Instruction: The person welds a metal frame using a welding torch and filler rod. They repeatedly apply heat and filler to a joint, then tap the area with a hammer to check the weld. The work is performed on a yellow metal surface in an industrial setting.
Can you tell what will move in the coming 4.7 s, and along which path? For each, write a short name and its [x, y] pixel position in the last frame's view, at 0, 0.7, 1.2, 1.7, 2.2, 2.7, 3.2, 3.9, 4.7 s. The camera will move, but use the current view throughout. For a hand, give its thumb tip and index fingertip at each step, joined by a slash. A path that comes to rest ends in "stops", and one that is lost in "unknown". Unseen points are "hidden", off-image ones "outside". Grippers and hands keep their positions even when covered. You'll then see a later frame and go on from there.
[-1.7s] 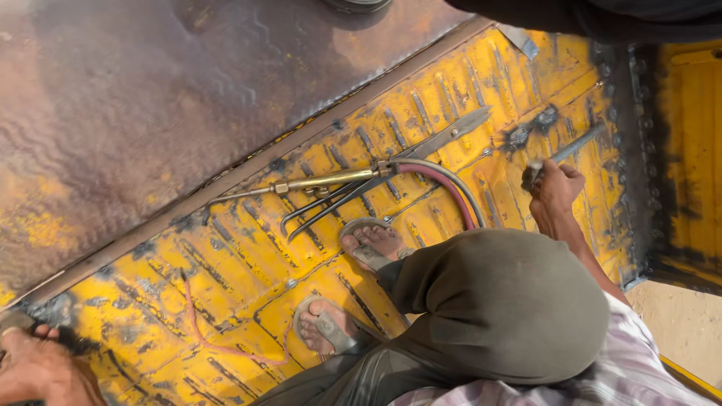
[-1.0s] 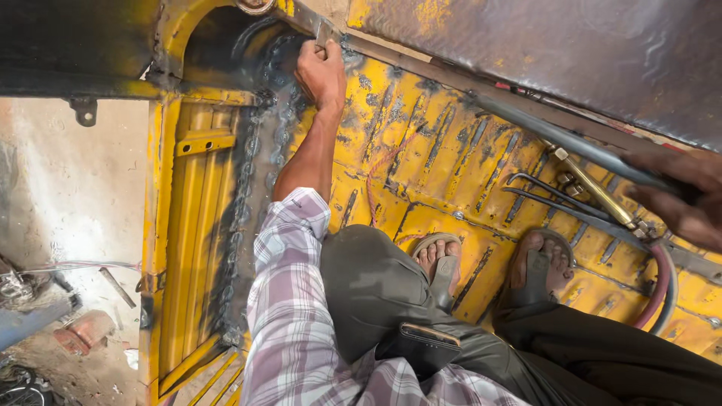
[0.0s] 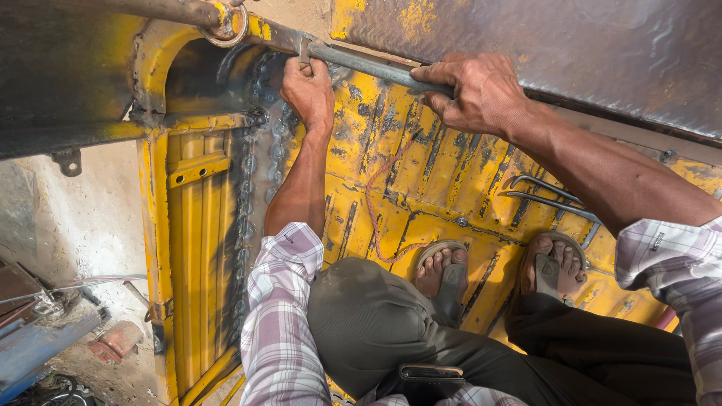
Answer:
hammer with grey steel pipe handle: [386, 71] [388, 75] [370, 75] [375, 105] [381, 97] [368, 101] [377, 94] [366, 99] [455, 103]
small flat metal plate: [305, 51] [305, 59] [309, 67] stops
left hand: [314, 58]/[313, 68] [322, 81]/[313, 78] [314, 171]/[307, 164] [314, 292]/[310, 283] [299, 340]/[295, 324] [296, 359]/[295, 344] [310, 352]/[307, 337] [313, 345]/[306, 334] [387, 318]/[379, 310]
right hand: [430, 100]/[418, 75] [435, 94]/[418, 69] [449, 51]/[456, 58] [459, 47]/outside [490, 9]/outside outside outside outside [643, 224]/[636, 182]

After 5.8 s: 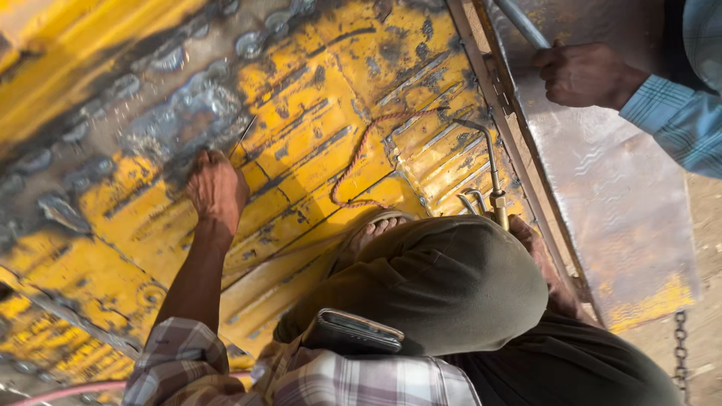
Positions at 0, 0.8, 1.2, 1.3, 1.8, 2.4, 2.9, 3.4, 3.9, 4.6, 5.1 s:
brass welding torch: [501, 214] [497, 161] [495, 160] [493, 158] [481, 160] [473, 161] [472, 166] [475, 160] [472, 156] stops
thin filler rod: [240, 138] [235, 112] [239, 106] [252, 79] outside outside outside outside outside outside outside
left hand: [220, 167]/[216, 162] [227, 125]/[222, 115] [225, 113]/[231, 108] [236, 86]/[244, 84] outside outside outside outside outside outside outside
right hand: [538, 84]/[546, 77] [475, 174]/[486, 180] [473, 171]/[482, 177] [470, 170]/[480, 177] [460, 175]/[470, 166] [456, 176]/[463, 169] [455, 185]/[461, 170] [458, 180]/[463, 171] [456, 174]/[462, 169] stops

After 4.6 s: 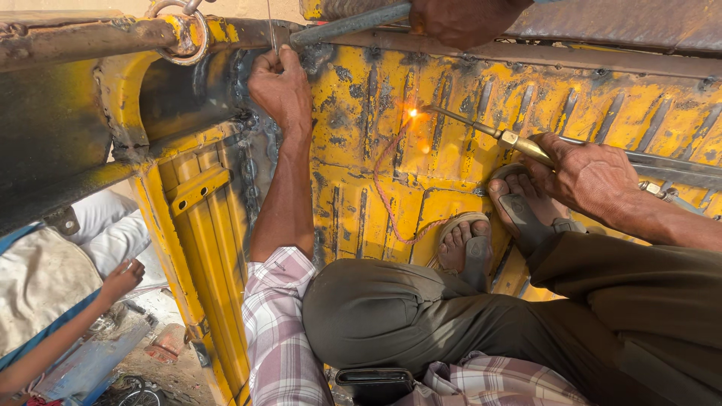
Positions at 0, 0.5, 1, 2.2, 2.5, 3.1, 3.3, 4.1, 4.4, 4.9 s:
brass welding torch: [525, 147] [522, 147] [514, 149] [409, 73] [411, 72] [414, 70] [414, 70] [416, 73] [414, 75] [410, 74]
thin filler rod: [271, 28] [264, 66] hidden [300, 85] [298, 82] [297, 82] [296, 82] [295, 103] stops
left hand: [284, 47]/[288, 53] [278, 92]/[274, 81] [257, 131]/[249, 112] [307, 112]/[306, 118] [304, 113]/[304, 119] stops
right hand: [529, 170]/[540, 146] [527, 165]/[542, 151] [521, 175]/[523, 141] [406, 97]/[419, 99] [408, 95]/[423, 102] [411, 94]/[420, 101] [412, 93]/[420, 101] [413, 95]/[419, 99] [413, 97]/[419, 102] [407, 97]/[422, 105]

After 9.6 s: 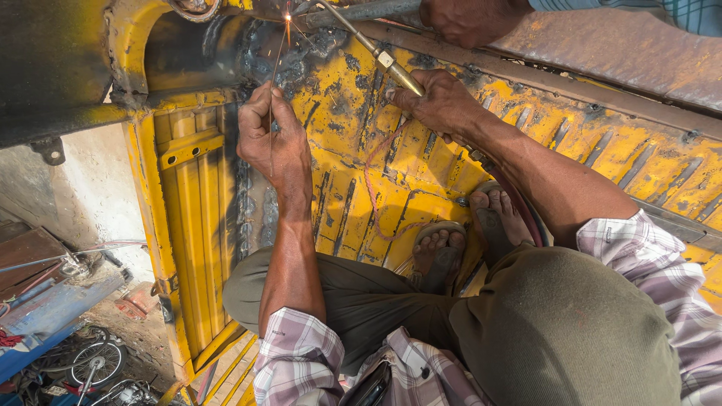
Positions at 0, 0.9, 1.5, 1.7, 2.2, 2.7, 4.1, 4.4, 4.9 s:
brass welding torch: [399, 73] [399, 72] [399, 74] [398, 74] [398, 76] [398, 77] [453, 153] [450, 152] [440, 112]
hammer with grey steel pipe handle: [378, 10] [378, 10] [378, 10] [378, 10] [378, 10] [378, 10] [380, 21] [402, 26] hidden
thin filler rod: [272, 81] [273, 80] [272, 81] [272, 82] [271, 82] [272, 83] [438, 18] [470, 33] [340, 58]
left hand: [278, 97]/[280, 103] [278, 97]/[279, 101] [275, 97]/[279, 103] [276, 97]/[279, 104] [275, 97]/[277, 106] [275, 98]/[276, 107] [398, 28]/outside [434, 30]/[444, 0] [343, 67]/[351, 44]
right hand: [391, 96]/[400, 107] [393, 95]/[400, 105] [393, 96]/[402, 106] [390, 96]/[400, 106] [391, 98]/[400, 107] [391, 100]/[401, 109] [452, 168]/[451, 165] [447, 168]/[451, 165] [433, 131]/[437, 132]

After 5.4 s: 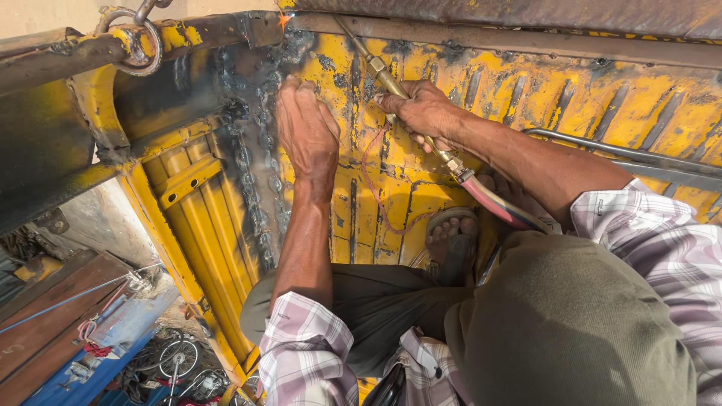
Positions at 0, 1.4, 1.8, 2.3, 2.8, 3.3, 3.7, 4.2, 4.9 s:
thin filler rod: [291, 74] [300, 56] [305, 47] [308, 46] [309, 45] [311, 46] stops
left hand: [316, 100]/[309, 83] [329, 93]/[333, 64] [346, 90]/[344, 64] [349, 87]/[349, 64] [347, 86]/[346, 64] [348, 86]/[347, 67] [348, 85]/[348, 66] [349, 87]/[349, 67] [348, 87]/[348, 72]

